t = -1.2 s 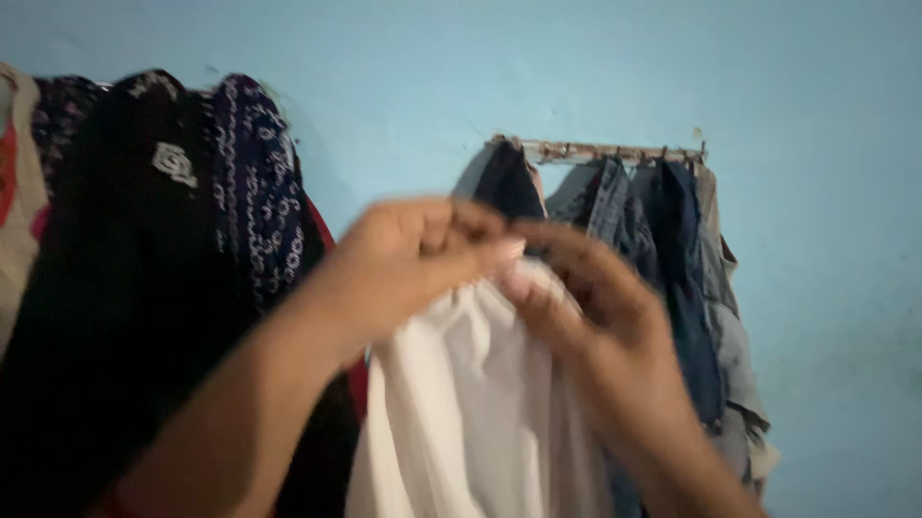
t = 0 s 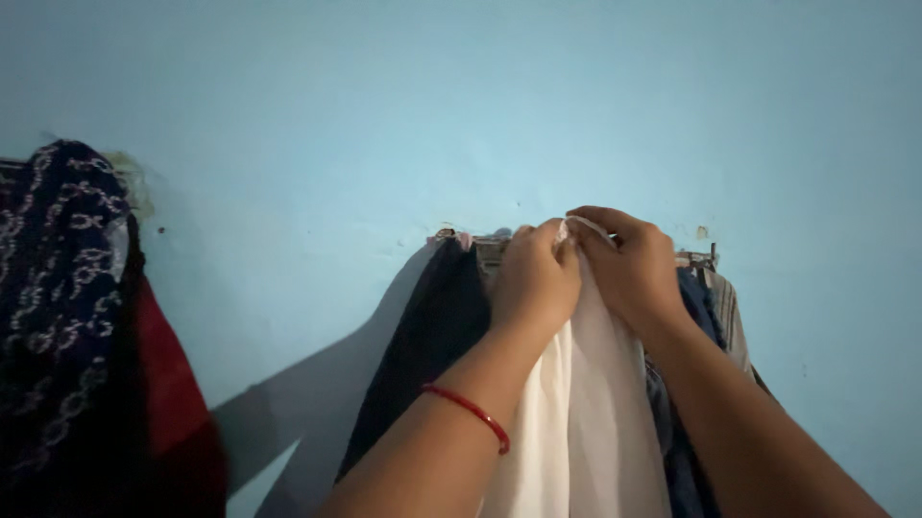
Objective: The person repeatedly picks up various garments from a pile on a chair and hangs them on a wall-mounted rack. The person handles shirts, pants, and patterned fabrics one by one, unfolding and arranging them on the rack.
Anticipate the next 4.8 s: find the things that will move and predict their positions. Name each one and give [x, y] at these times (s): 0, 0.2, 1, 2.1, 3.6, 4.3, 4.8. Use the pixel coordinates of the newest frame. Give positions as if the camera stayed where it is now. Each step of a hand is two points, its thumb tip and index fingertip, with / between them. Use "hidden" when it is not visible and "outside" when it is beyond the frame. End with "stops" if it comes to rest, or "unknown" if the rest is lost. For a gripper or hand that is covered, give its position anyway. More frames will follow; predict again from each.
white garment: [576, 403] [572, 408] [550, 443] outside stops
left hand: [568, 241]/[559, 228] [554, 229]/[554, 228] [531, 301]/[535, 303] outside unknown
right hand: [577, 226]/[577, 216] [563, 226]/[564, 218] [548, 298]/[545, 283] outside unknown

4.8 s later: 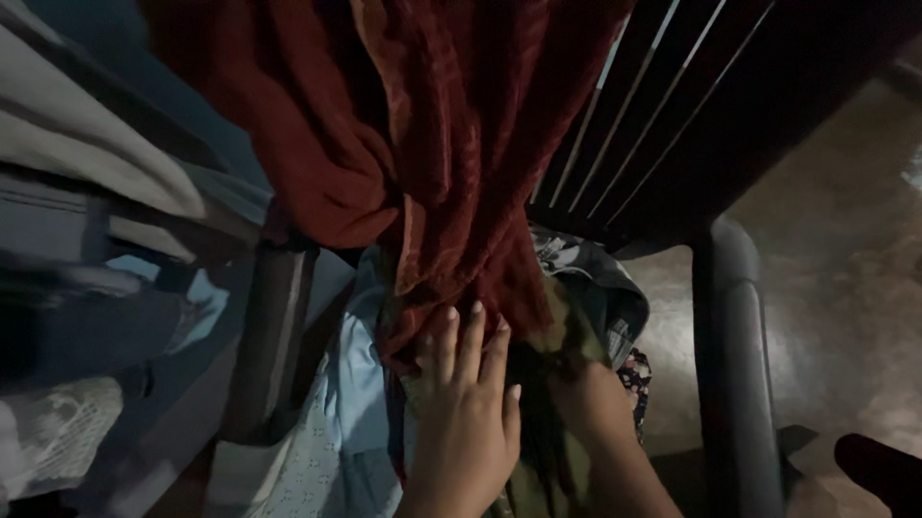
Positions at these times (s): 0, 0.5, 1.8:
olive green garment: [550, 410] [496, 458] hidden
left hand: [520, 381]/[500, 325] [509, 375]/[452, 364] unknown
right hand: [550, 374]/[560, 358] [511, 479]/[498, 457] unknown

